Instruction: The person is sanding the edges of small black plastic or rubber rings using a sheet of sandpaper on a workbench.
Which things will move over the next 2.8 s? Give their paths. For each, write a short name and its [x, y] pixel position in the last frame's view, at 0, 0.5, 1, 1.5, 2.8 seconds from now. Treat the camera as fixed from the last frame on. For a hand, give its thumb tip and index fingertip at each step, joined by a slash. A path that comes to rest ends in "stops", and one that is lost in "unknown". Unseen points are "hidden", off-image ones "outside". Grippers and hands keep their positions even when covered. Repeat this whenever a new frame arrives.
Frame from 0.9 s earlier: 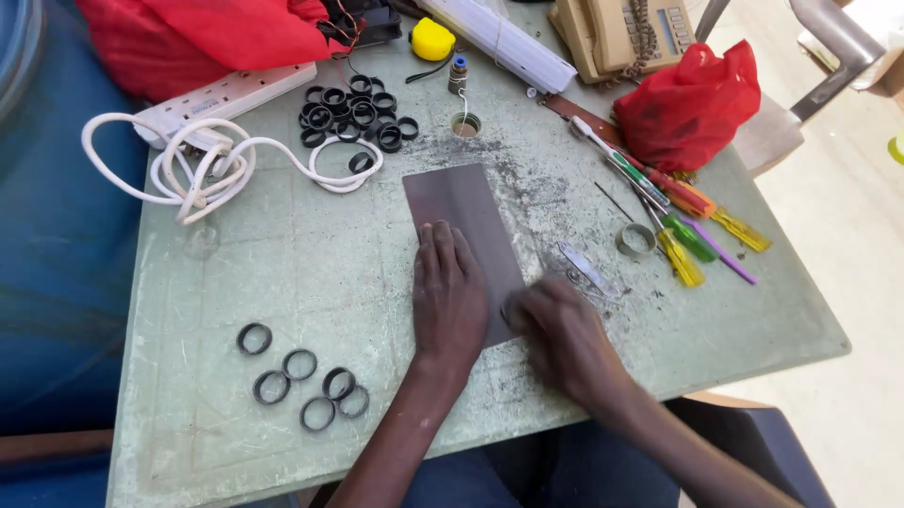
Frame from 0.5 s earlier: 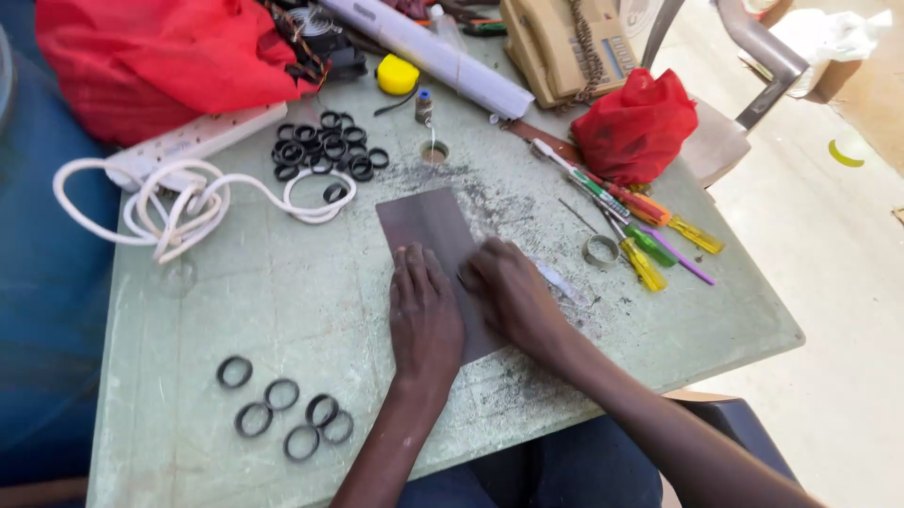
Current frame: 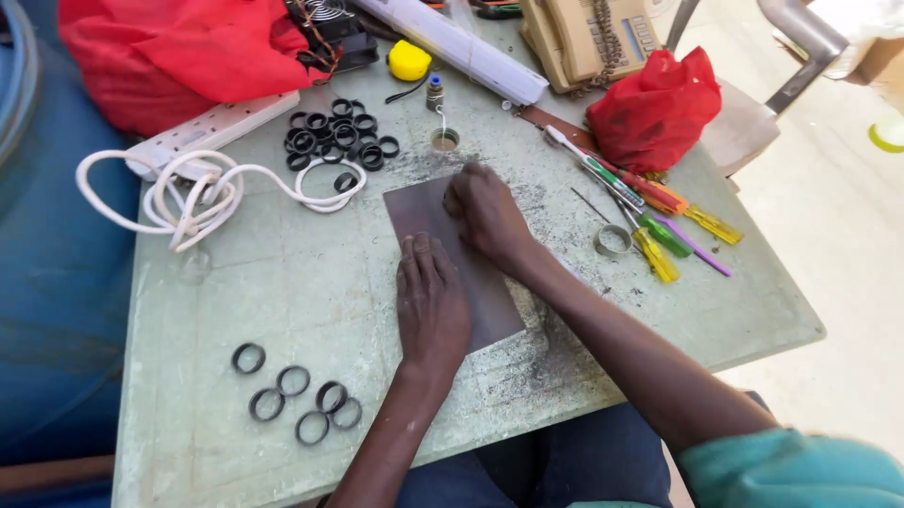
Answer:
small black ring: [453, 203] [471, 226] [490, 251] [501, 288] [501, 331]
right hand: [450, 210]/[462, 216] [442, 186]/[451, 187] [480, 223]/[483, 226] [492, 297]/[502, 298] [522, 326]/[514, 336]

